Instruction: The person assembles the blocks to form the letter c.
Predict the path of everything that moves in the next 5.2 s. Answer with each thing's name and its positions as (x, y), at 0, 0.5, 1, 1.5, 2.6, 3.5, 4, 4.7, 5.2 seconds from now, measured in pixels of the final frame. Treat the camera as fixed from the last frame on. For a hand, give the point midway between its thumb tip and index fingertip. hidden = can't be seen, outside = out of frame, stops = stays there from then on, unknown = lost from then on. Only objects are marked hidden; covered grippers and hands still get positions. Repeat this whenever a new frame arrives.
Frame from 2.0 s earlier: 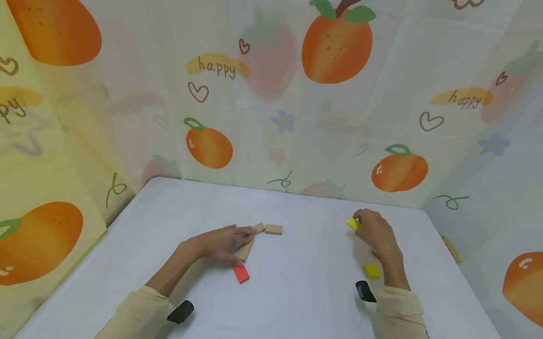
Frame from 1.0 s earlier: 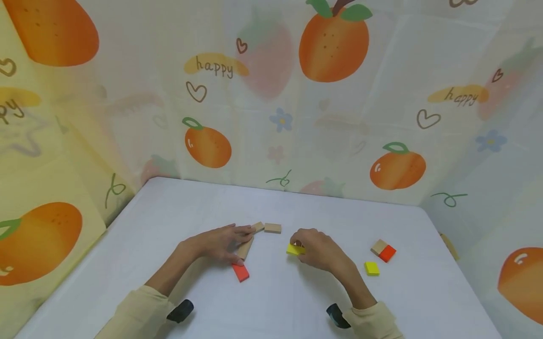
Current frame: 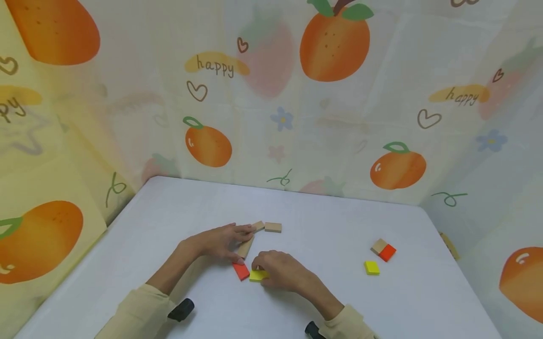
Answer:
plain wooden rectangular block: (378, 246) (378, 246) (378, 246) (378, 246) hidden (362, 240) (345, 231) (313, 232) (293, 233)
right hand: (253, 274) (253, 273) (252, 274) (254, 270) (371, 243) (357, 237) (340, 233) (310, 231) (289, 231)

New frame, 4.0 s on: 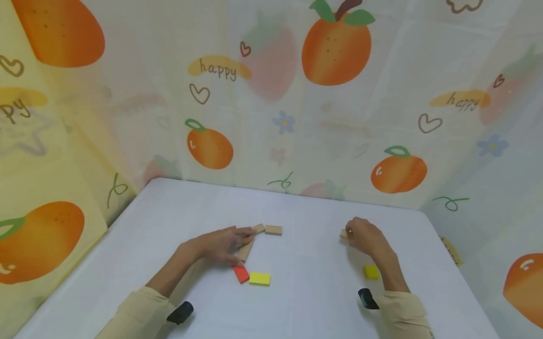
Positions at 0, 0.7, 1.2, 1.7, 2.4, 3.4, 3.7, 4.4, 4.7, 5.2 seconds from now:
plain wooden rectangular block: (346, 234) (314, 235) (293, 235) stops
right hand: (341, 236) (311, 234) (290, 234) (283, 234) (284, 234) (291, 231) (302, 230) (351, 234) (369, 247) (376, 257)

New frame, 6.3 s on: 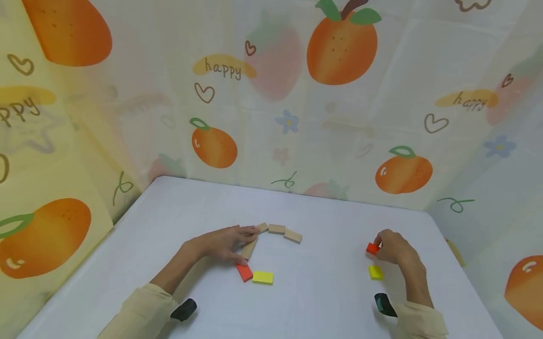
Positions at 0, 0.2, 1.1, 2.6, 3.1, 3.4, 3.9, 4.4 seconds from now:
red rectangular block: (373, 249) (366, 247) (312, 271) (281, 281) stops
right hand: (371, 250) (362, 249) (308, 271) (275, 283) (281, 258) (294, 238) stops

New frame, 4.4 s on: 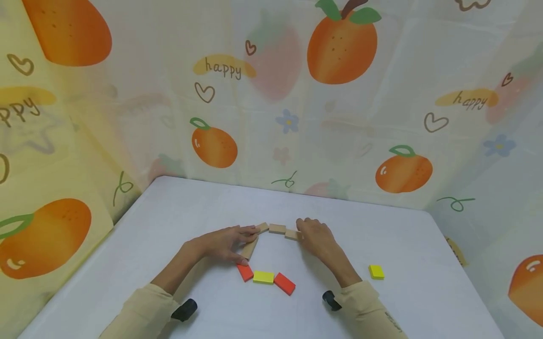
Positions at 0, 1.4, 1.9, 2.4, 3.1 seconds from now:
yellow square block: (377, 271) (377, 271) (370, 268) (367, 267) (320, 270)
right hand: (296, 233) (357, 256) (366, 269) (365, 265) (312, 272)

